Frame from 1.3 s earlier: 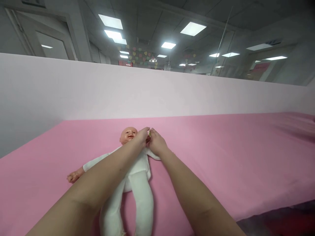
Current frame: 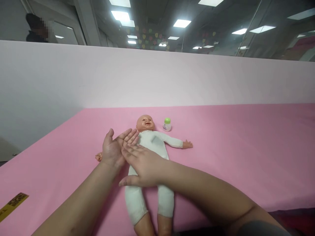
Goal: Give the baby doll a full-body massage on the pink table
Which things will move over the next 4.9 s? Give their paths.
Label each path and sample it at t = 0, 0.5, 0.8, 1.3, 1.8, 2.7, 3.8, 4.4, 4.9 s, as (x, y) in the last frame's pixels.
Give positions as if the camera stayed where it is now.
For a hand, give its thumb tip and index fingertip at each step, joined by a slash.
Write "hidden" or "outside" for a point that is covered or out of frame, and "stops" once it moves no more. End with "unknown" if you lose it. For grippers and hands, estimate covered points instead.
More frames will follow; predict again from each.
baby doll in white bodysuit: (151, 151) (151, 151) (151, 151) (151, 151) (151, 151) (150, 157) (150, 157) (148, 154) (149, 156)
left hand: (114, 128)/(132, 129) (118, 129)/(134, 130) (119, 130)/(133, 131) (117, 129)/(131, 129) (126, 131)/(140, 131) (137, 133)/(143, 133) (150, 143)/(151, 135) (140, 138)/(140, 140) (142, 138)/(142, 140)
right hand: (117, 185)/(122, 148) (126, 175)/(129, 143) (123, 186)/(122, 150) (124, 191)/(125, 149) (129, 174)/(127, 146) (152, 145)/(150, 134) (160, 142)/(157, 137) (153, 174)/(144, 172) (153, 143)/(152, 132)

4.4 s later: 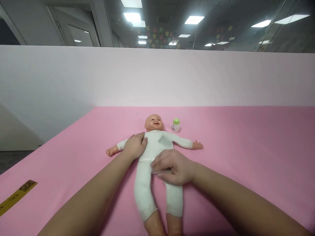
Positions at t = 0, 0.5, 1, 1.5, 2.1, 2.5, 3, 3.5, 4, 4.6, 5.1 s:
left hand: (148, 138)/(148, 139) (149, 138)/(149, 139) (150, 144)/(152, 140) (163, 154)/(170, 150) (154, 140)/(153, 132) (152, 139)/(151, 132) (153, 140)/(153, 133) (156, 149)/(159, 148) (165, 152)/(169, 144) (154, 139)/(152, 132) (151, 138)/(152, 132)
right hand: (160, 176)/(151, 173) (161, 144)/(160, 132) (164, 141)/(164, 133) (165, 141)/(164, 134) (166, 143)/(164, 136) (154, 178)/(147, 174) (159, 143)/(158, 133) (164, 140)/(165, 137) (166, 140)/(166, 137) (168, 141)/(165, 135) (157, 173)/(149, 169)

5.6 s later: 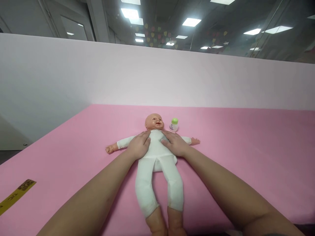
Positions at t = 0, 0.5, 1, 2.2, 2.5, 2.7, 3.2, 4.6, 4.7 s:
left hand: (149, 138)/(151, 131) (131, 142)/(129, 138) (124, 132)/(118, 126) (120, 127)/(121, 130) (118, 131)/(117, 130) (117, 129)/(117, 130) (119, 132)/(118, 130) (119, 129)/(118, 130) (119, 129)/(118, 130)

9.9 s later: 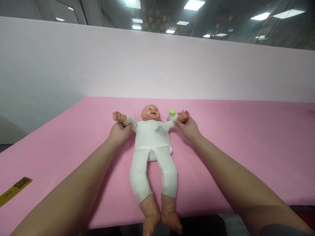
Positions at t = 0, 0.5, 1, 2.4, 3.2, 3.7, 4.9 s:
left hand: (133, 125)/(131, 124) (142, 137)/(147, 126) (127, 123)/(124, 122) (138, 131)/(144, 124) (129, 126)/(131, 125) unknown
right hand: (176, 122)/(178, 116) (166, 137)/(156, 130) (175, 124)/(178, 117) (169, 134)/(161, 128) (179, 123)/(181, 121) (172, 126)/(172, 118) (179, 123)/(178, 119)

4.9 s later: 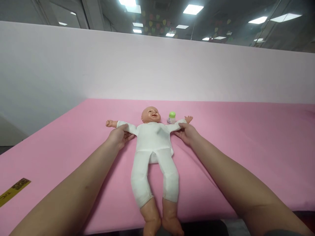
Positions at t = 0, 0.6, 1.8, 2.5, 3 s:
right hand: (179, 124)/(179, 121) (175, 124)/(179, 115) (180, 124)/(181, 116) (175, 125)/(175, 120) (164, 139)/(156, 136)

